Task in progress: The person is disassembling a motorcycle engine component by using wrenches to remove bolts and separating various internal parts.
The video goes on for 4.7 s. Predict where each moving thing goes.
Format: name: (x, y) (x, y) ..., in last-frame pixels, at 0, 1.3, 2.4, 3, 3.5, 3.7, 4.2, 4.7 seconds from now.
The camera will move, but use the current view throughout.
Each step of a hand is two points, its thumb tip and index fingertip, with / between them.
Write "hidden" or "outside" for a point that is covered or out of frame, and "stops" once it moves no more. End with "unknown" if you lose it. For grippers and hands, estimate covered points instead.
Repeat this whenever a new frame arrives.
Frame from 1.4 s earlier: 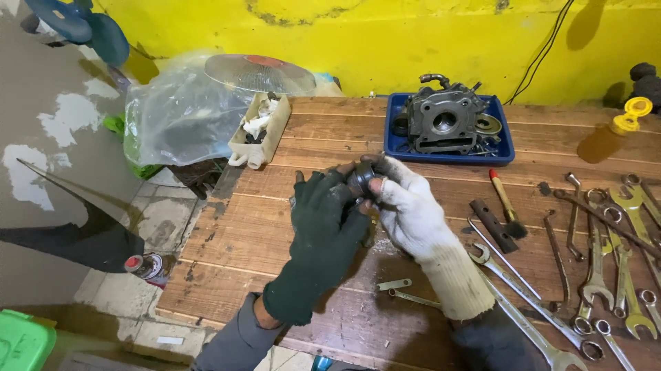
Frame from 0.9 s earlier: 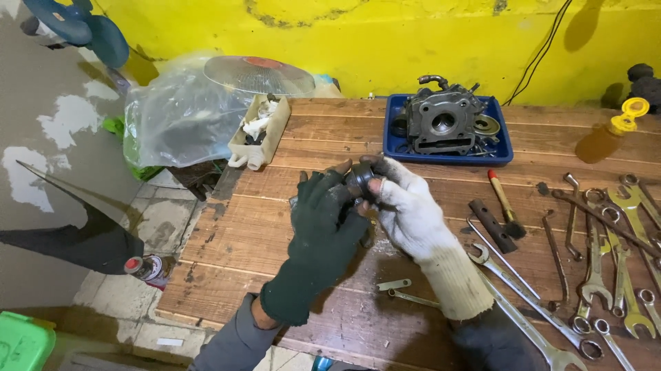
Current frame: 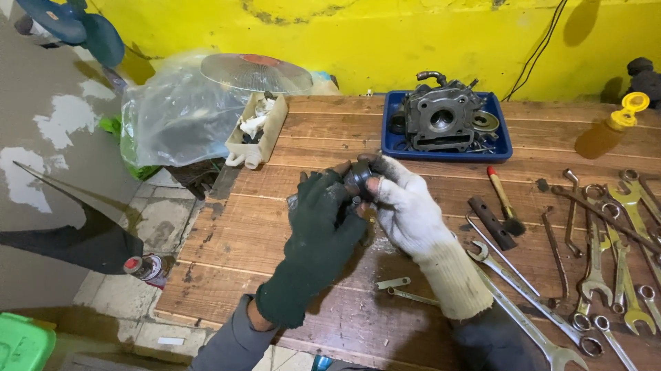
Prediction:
black intake manifold elbow: (358, 180) (358, 179) (358, 181) (358, 181) (358, 179) (357, 180) (354, 172) (404, 205)
left hand: (368, 201)/(356, 196) (370, 201)/(358, 195) (366, 199)/(351, 196) (369, 200)/(354, 198) (368, 199)/(353, 196) (363, 198)/(355, 196) (365, 192)/(355, 187) (401, 228)/(394, 218)
right hand: (364, 180)/(363, 155) (365, 182)/(364, 156) (364, 182)/(364, 156) (365, 183)/(364, 157) (363, 182)/(364, 154) (364, 180)/(365, 153) (361, 173)/(363, 145) (409, 213)/(410, 191)

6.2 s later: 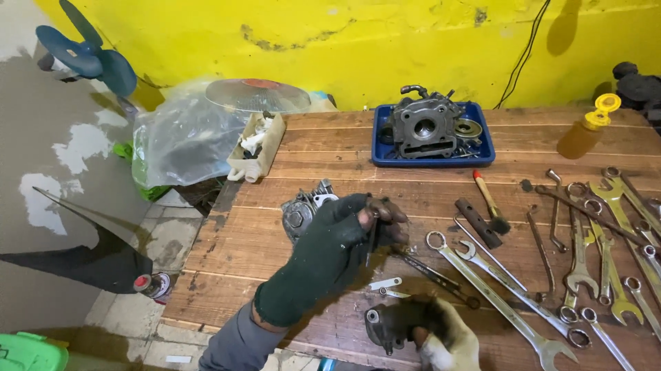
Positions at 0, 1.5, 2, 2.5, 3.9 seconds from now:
long dark bolt: (372, 233) (349, 210) (344, 201) hidden hidden
left hand: (369, 212)/(389, 215) (337, 185)/(353, 187) (341, 190)/(351, 183) (342, 199)/(356, 188) (503, 127)/(504, 133)

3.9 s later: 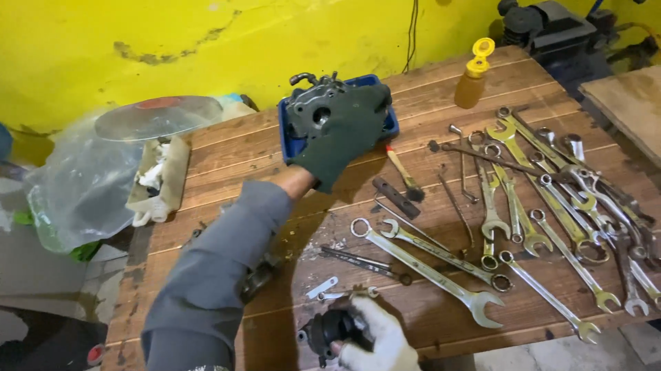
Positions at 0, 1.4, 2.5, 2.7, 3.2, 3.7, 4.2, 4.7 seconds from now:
left hand: (383, 104)/(386, 108) (359, 143)/(345, 126) (382, 108)/(387, 89) (390, 103)/(388, 87) (376, 104)/(382, 72) (375, 104)/(380, 79) (394, 77)/(379, 63) (191, 159)/(187, 167)

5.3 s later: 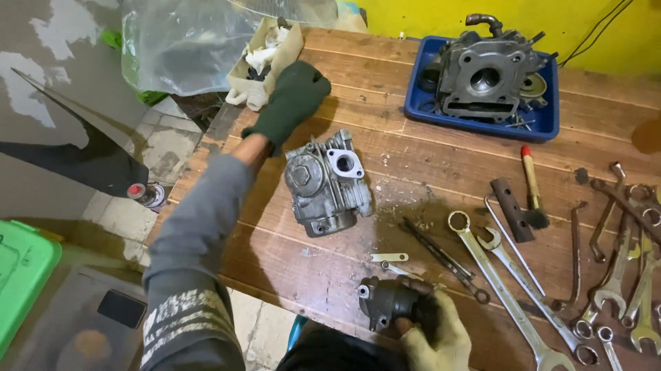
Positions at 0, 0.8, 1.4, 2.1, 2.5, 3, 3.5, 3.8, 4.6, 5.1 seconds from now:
black intake manifold elbow: (393, 303) (378, 320) (257, 196) (318, 82) (332, 80) (331, 73) (332, 71) (319, 77) stops
left hand: (323, 83)/(305, 89) (333, 268)/(365, 245) (236, 229)/(249, 193) (318, 93)/(312, 91) (334, 77)/(324, 88) (332, 78)/(325, 79) (335, 85)/(327, 60) (309, 97)/(292, 69) (270, 154)/(315, 138) (281, 161)/(308, 144)
right hand: (404, 324)/(420, 290) (399, 347)/(412, 287) (371, 306)/(402, 238) (365, 300)/(379, 272) (340, 309)/(352, 283) (336, 320)/(348, 293) (356, 319)/(365, 295) (354, 320)/(362, 296) (366, 265)/(409, 231) (337, 267)/(377, 229)

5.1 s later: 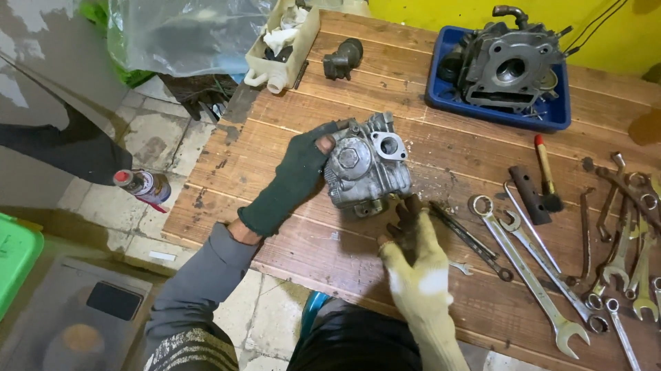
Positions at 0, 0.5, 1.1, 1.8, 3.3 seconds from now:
grey finned cylinder head with round cover: (368, 167) (372, 176) (365, 182) (388, 202) (377, 196)
left hand: (331, 140)/(349, 124) (332, 166)/(335, 141) (325, 196)/(317, 161) (346, 209)/(342, 172) unknown
right hand: (386, 244)/(418, 209) (387, 235)/(423, 204) (376, 232)/(406, 193) (397, 262)/(440, 230) (407, 270)/(427, 246)

